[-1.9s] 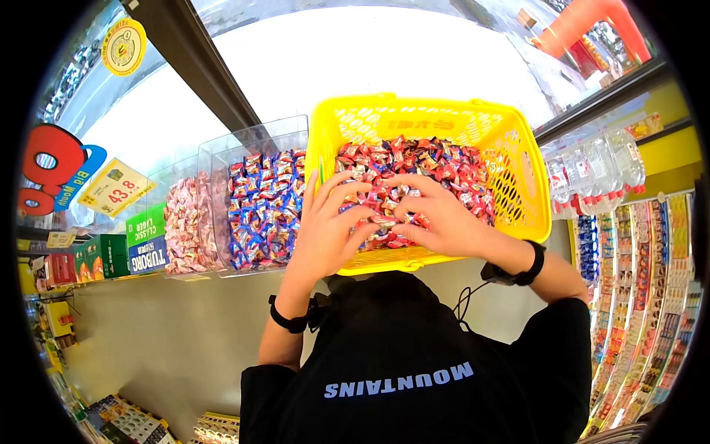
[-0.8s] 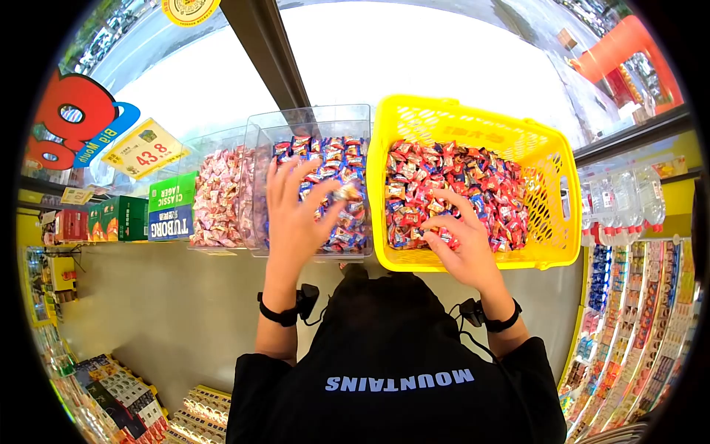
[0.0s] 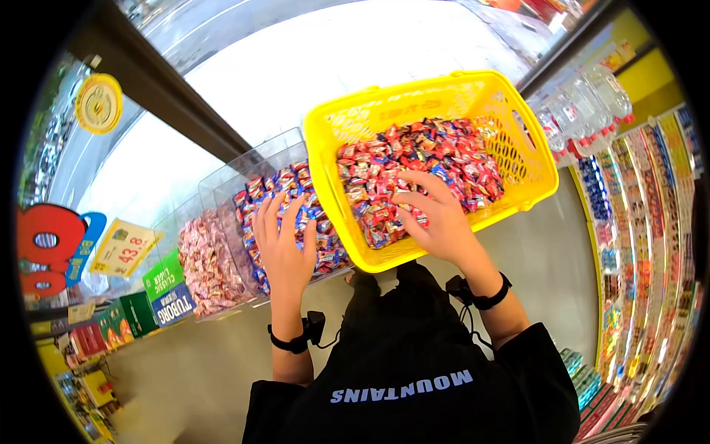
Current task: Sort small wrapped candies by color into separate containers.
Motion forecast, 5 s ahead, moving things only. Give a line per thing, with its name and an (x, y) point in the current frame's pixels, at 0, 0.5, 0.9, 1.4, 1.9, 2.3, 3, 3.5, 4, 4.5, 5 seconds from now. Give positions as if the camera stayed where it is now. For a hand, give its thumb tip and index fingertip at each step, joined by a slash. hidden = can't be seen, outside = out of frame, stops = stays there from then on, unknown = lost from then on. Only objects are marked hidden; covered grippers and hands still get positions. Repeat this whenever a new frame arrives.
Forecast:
blue wrapped candy: hidden hidden hidden hidden (470, 172) (508, 185) (472, 220) (345, 253) (320, 261) hidden hidden
left hand: (309, 223)/(300, 200) (420, 219)/(419, 186) (455, 176)/(464, 143) (453, 158)/(461, 146) (466, 181)/(472, 167) (505, 198)/(504, 180) (466, 236)/(466, 215) (336, 258)/(325, 257) (311, 265)/(302, 263) (296, 250)/(286, 249) (327, 246)/(318, 221)
right hand: (402, 212)/(399, 202) (463, 201)/(465, 181) (517, 171)/(518, 156) (512, 176)/(514, 163) (513, 177)/(516, 164) (516, 195)/(519, 185) (483, 221)/(486, 208) (358, 261)/(351, 238) (336, 269)/(323, 250) (332, 260)/(321, 241) (350, 255)/(342, 234)

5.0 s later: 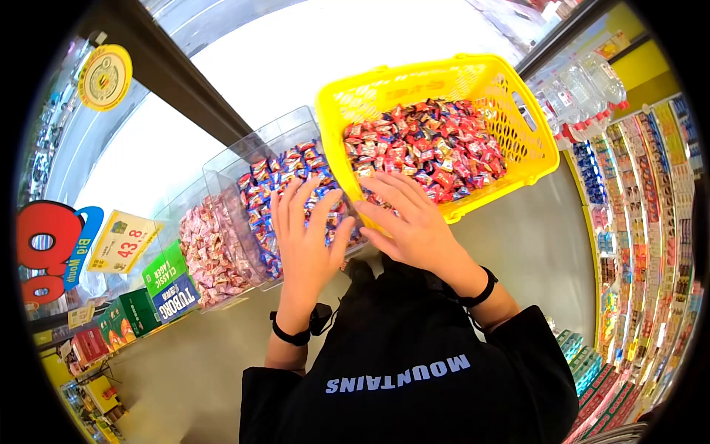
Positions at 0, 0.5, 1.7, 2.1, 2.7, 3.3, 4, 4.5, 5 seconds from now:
blue wrapped candy: hidden hidden hidden hidden (462, 192) (454, 178) (432, 190) (296, 241) (287, 226)
left hand: (344, 219)/(335, 193) (433, 198)/(429, 165) (432, 192)/(419, 173) (432, 190)/(420, 172) (448, 202)/(450, 190) (445, 186)/(445, 172) (426, 206)/(418, 200) (300, 253)/(284, 238) (291, 241)/(275, 209)
right hand: (369, 227)/(362, 204) (472, 192)/(475, 168) (425, 139)/(413, 128) (427, 136)/(422, 128) (468, 197)/(463, 184) (461, 184)/(463, 174) (445, 194)/(439, 180) (309, 246)/(296, 233) (313, 231)/(300, 212)

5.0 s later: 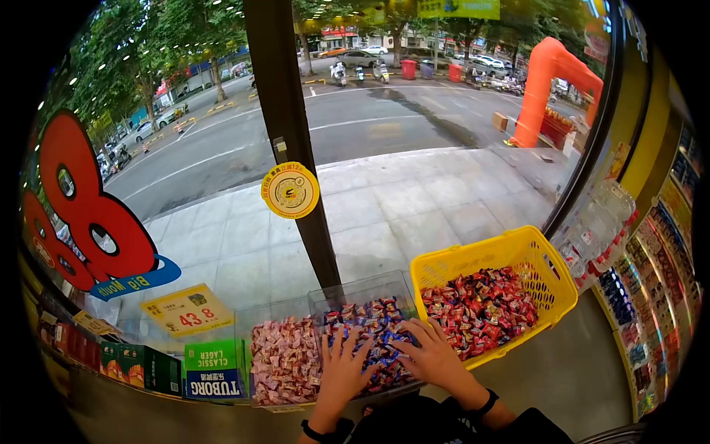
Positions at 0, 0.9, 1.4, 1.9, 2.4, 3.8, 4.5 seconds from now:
blue wrapped candy: hidden hidden hidden hidden hidden (503, 320) (395, 350)
left hand: (375, 367)/(370, 340) (504, 333)/(500, 310) (507, 326)/(502, 311) (504, 325)/(500, 311) (504, 327)/(499, 312) (501, 339)/(498, 329) (397, 355)/(389, 351)
right hand: (401, 359)/(397, 344) (523, 326)/(523, 312) (537, 314)/(535, 301) (509, 295)/(492, 281) (500, 297)/(482, 278) (514, 326)/(512, 323) (455, 354)/(452, 346)

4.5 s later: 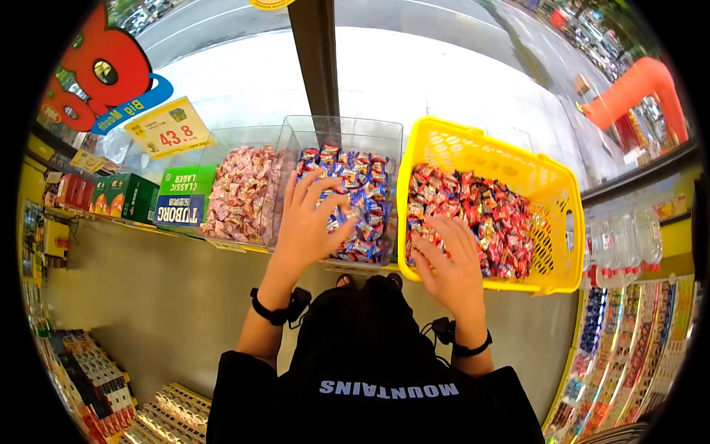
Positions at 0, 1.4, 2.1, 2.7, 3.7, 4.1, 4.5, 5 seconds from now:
blue wrapped candy: hidden hidden hidden hidden (456, 251) (454, 243) (360, 200) hidden
left hand: (351, 220)/(342, 210) (451, 258)/(458, 233) (456, 245)/(461, 224) (469, 250)/(464, 222) (454, 260)/(449, 245) (437, 256)/(451, 245) (350, 207)/(350, 201) (368, 214)/(369, 202)
right hand: (419, 253)/(419, 240) (499, 266)/(504, 254) (499, 216)/(488, 204) (490, 230)/(489, 219) (469, 256)/(469, 243) (466, 255)/(465, 241) (472, 238)/(475, 224) (481, 228)/(484, 215)

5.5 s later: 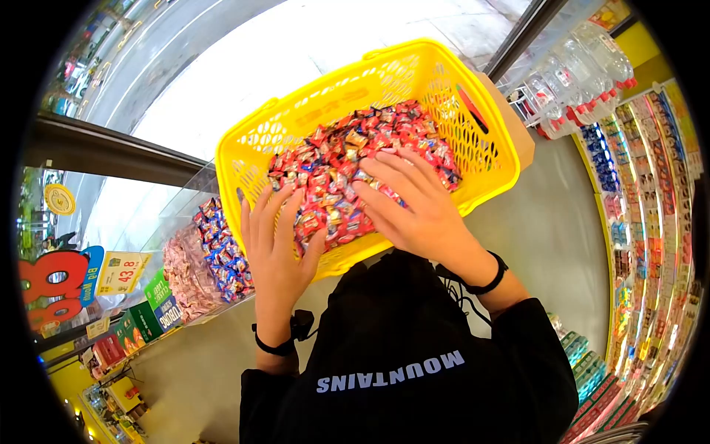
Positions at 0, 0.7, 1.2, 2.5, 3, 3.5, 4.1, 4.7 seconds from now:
blue wrapped candy: hidden hidden hidden (435, 161) (422, 206) (319, 268) (225, 274) hidden
left hand: (316, 229)/(298, 193) (380, 142)/(378, 124) (385, 173)/(380, 164) (429, 170)/(427, 158) (421, 219)/(415, 199) (314, 275)/(304, 263) (225, 274)/(218, 274) (236, 263)/(211, 239)
right hand: (375, 208)/(362, 186) (455, 163)/(452, 146) (457, 153)/(457, 138) (454, 168)/(454, 149) (437, 199)/(435, 192) (330, 267)/(325, 256) (302, 255)/(291, 245) (303, 258)/(291, 245)

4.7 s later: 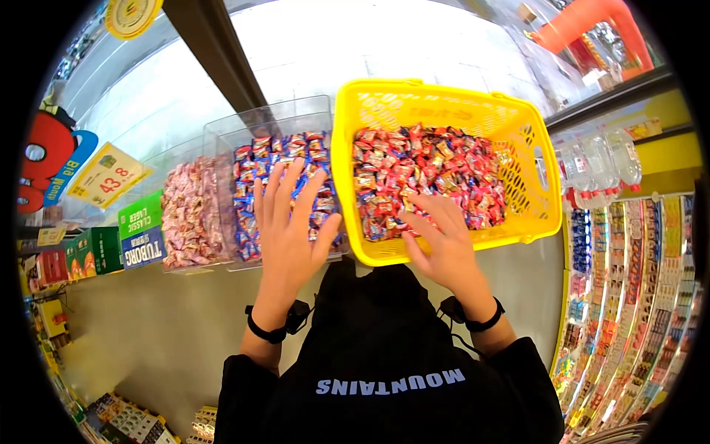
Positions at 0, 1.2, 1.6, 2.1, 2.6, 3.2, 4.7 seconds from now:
blue wrapped candy: hidden hidden (437, 182) (423, 217) (427, 222) (427, 230) (241, 169)
left hand: (332, 215)/(320, 175) (416, 225)/(410, 192) (415, 224)/(409, 193) (419, 225)/(407, 214) (420, 235)/(406, 223) (422, 239)/(416, 222) (202, 239)/(198, 208)
right hand: (407, 235)/(406, 218) (445, 194)/(431, 175) (449, 184)/(433, 179) (432, 226)/(423, 211) (426, 231)/(424, 216) (435, 233)/(436, 224) (241, 184)/(250, 167)

